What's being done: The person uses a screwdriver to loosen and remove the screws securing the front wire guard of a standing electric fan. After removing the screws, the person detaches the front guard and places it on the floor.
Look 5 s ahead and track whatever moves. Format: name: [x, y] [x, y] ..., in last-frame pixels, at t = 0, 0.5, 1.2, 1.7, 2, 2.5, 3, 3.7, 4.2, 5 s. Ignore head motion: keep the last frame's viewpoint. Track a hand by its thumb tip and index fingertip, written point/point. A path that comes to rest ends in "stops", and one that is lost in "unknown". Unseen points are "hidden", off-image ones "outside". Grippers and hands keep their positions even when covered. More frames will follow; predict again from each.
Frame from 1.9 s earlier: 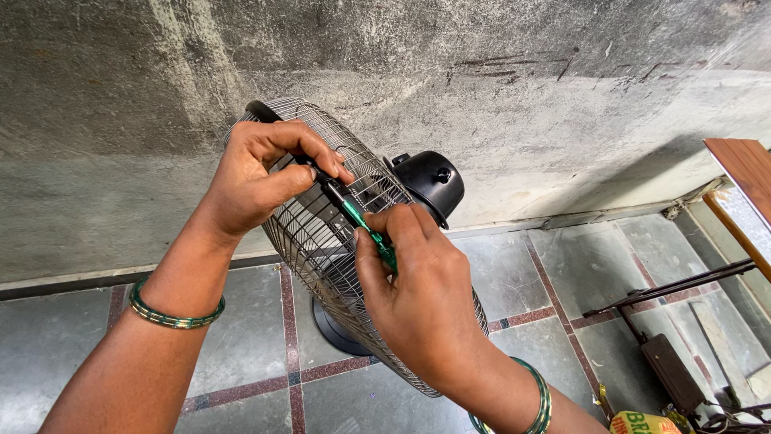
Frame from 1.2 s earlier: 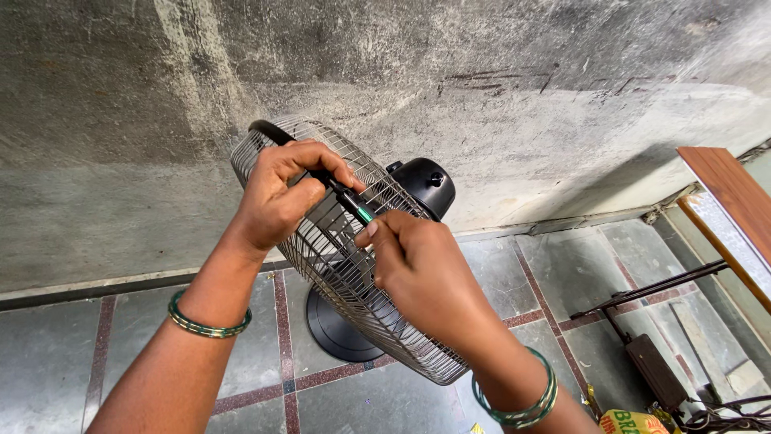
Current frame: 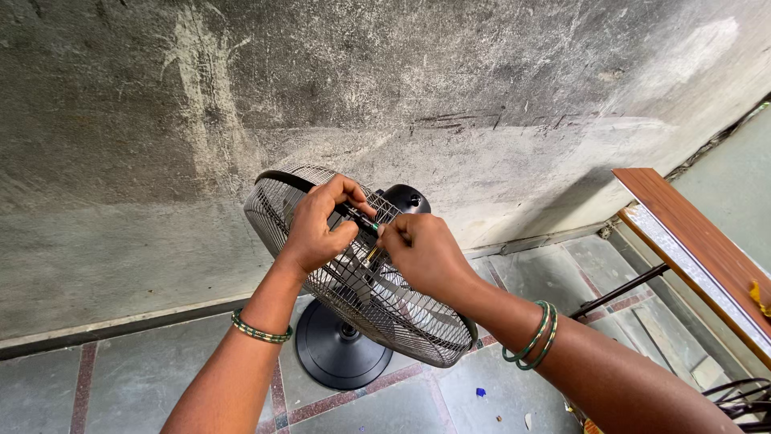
green-handled screwdriver: [381, 230] [384, 230] [378, 228] [386, 233] [382, 232] [385, 226] [385, 226] [398, 222] [406, 229] [409, 231]
left hand: [350, 222]/[358, 203] [358, 225]/[365, 213] [358, 230]/[365, 215] [367, 230]/[374, 215] [369, 231]/[373, 216] [370, 223]/[370, 197] [369, 229]/[365, 211] [383, 226]/[377, 209] [390, 232]/[383, 214] [391, 232]/[386, 215]
right hand: [383, 233]/[387, 246] [390, 239]/[403, 232] [396, 239]/[402, 237] [390, 241]/[393, 253] [405, 244]/[407, 230] [397, 231]/[394, 232] [404, 238]/[397, 216] [415, 229]/[409, 221] [413, 229]/[415, 228] [413, 235]/[415, 234]

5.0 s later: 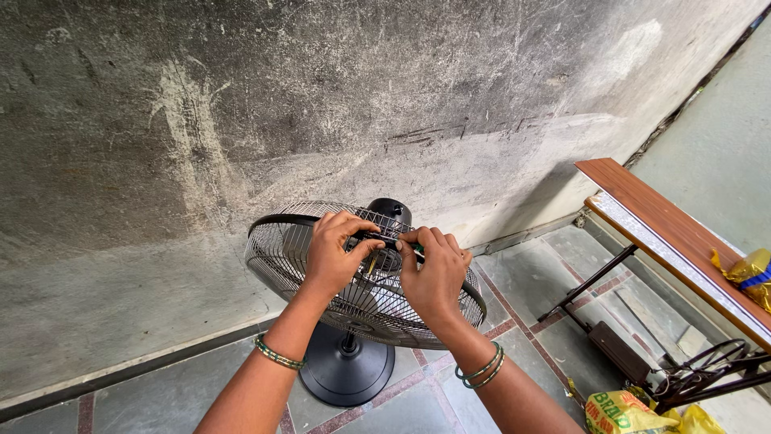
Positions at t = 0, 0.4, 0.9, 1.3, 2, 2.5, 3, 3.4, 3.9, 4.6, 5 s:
green-handled screwdriver: [399, 241] [399, 236] [413, 232] [414, 231] [419, 248] [432, 245] [418, 246] [401, 239] [372, 230] stops
black pedestal fan with wire guard: [364, 280] [364, 280] [364, 278] [368, 279] [374, 279] [375, 276] [368, 269] [366, 264] stops
left hand: [383, 245]/[377, 230] [383, 246]/[377, 231] [377, 245]/[373, 229] [366, 241]/[368, 225] [350, 240]/[359, 234] [379, 241]/[377, 226] [359, 238]/[360, 226] [338, 222]/[349, 214] [328, 221]/[342, 214] stops
right hand: [403, 245]/[405, 243] [408, 235]/[406, 236] [398, 234]/[401, 231] [400, 240]/[409, 232] [408, 252]/[412, 245] [427, 243]/[427, 238] [424, 251]/[426, 244] [404, 245]/[408, 240] [376, 235]/[380, 236] stops

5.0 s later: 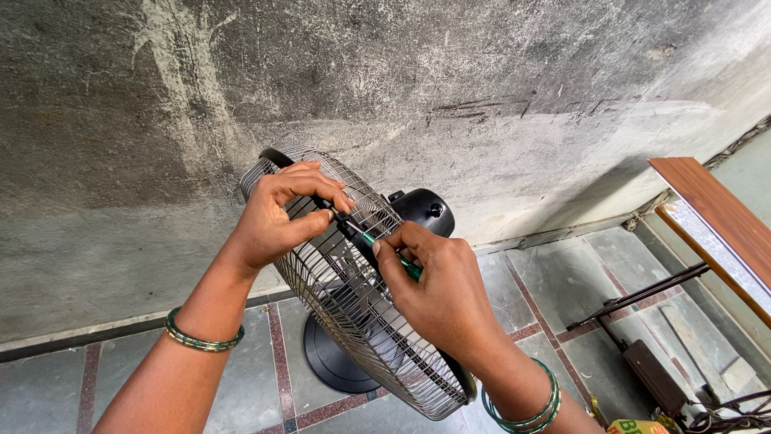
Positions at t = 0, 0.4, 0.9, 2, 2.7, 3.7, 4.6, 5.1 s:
green-handled screwdriver: [373, 242] [372, 241] [372, 245] [382, 248] [385, 248] [399, 249] [407, 251] [430, 251]
black pedestal fan with wire guard: [358, 283] [358, 282] [358, 286] [339, 290] [341, 294] [343, 289] [353, 297] [353, 291]
left hand: [324, 220]/[341, 211] [338, 230]/[348, 212] [347, 249]/[358, 224] [361, 252]/[362, 226] [364, 255]/[365, 228] [379, 255]/[369, 221] [390, 252]/[390, 242] [388, 247]/[392, 242]
right hand: [379, 249]/[384, 255] [378, 251]/[388, 255] [389, 271]/[394, 258] [392, 261]/[407, 269] [396, 261]/[408, 257] [403, 253]/[406, 248] [415, 259]/[412, 244] [408, 255]/[423, 253]

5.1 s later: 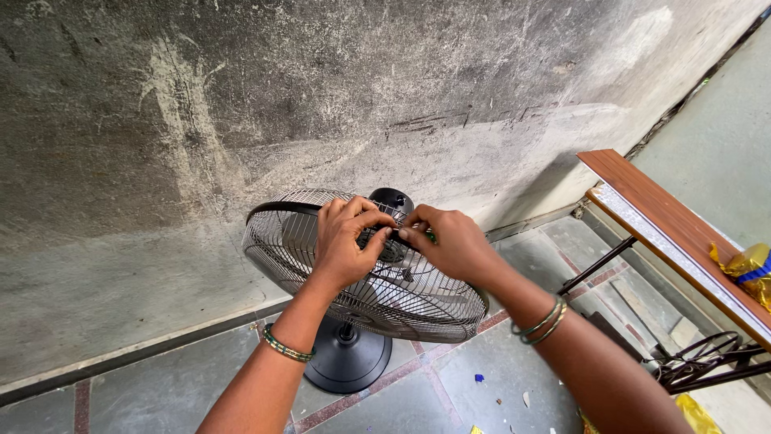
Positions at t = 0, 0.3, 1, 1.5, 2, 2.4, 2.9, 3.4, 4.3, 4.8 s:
green-handled screwdriver: [419, 231] [402, 237] [409, 240] [404, 235] [401, 238] [402, 239] [401, 236] [403, 231] [405, 229] [402, 240]
right hand: [404, 236]/[414, 234] [410, 237]/[408, 256] [412, 246]/[417, 246] [410, 244]/[417, 231] [407, 242]/[407, 250] [405, 244]/[413, 248] [419, 242]/[417, 226] [417, 237]/[414, 219] [414, 233]/[416, 220] [403, 240]/[407, 252]

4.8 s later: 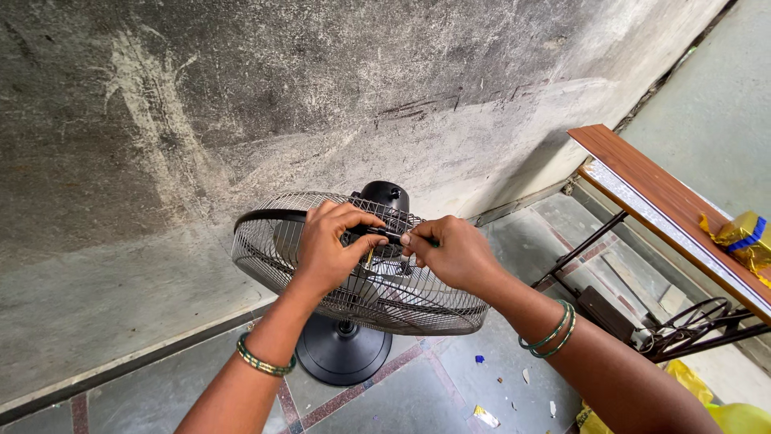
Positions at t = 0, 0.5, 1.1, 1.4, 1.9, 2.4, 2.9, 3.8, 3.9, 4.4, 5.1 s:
green-handled screwdriver: [402, 237] [398, 228] [418, 231] [427, 234] [431, 234] [430, 236] [440, 239] [394, 240] [388, 242] [360, 230] [354, 224]
left hand: [388, 240]/[381, 226] [383, 238]/[378, 223] [350, 229]/[351, 224] [343, 238]/[345, 236] [358, 231]/[358, 219] [340, 234]/[349, 228] [404, 240]/[389, 222] [322, 214]/[340, 207] [317, 210]/[336, 203] [308, 201]/[330, 199] [309, 200]/[329, 198]
right hand: [404, 237]/[408, 250] [413, 230]/[407, 218] [413, 229]/[415, 226] [420, 232]/[420, 230] [422, 232]/[424, 234] [420, 235]/[423, 236] [439, 237]/[436, 230] [397, 248]/[396, 236] [386, 243]/[385, 232] [365, 227]/[366, 234] [356, 224]/[362, 230]

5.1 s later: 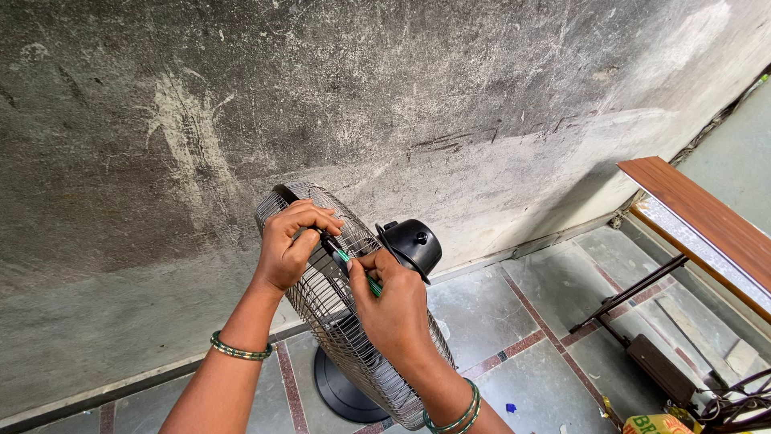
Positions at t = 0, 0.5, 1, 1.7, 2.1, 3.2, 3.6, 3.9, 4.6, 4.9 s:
green-handled screwdriver: [351, 263] [350, 263] [343, 265] [335, 251] [342, 258] [332, 256] [337, 260] [332, 255] [332, 255] [353, 262]
black pedestal fan with wire guard: [355, 304] [353, 303] [353, 305] [342, 307] [330, 305] [315, 297] stops
left hand: [312, 234]/[332, 233] [312, 235]/[331, 232] [310, 234]/[331, 230] [308, 237]/[329, 233] [303, 239]/[324, 236] [298, 239]/[322, 236] [297, 242]/[321, 235] [298, 241]/[320, 235] [299, 242]/[321, 235] [310, 244]/[323, 230]
right hand: [353, 263]/[359, 269] [351, 264]/[356, 268] [338, 272]/[350, 273] [353, 276]/[356, 264] [343, 252]/[351, 272] [355, 276]/[360, 266] [344, 270]/[347, 289] [359, 268]/[369, 265] [356, 274]/[361, 268] [356, 267]/[367, 270]

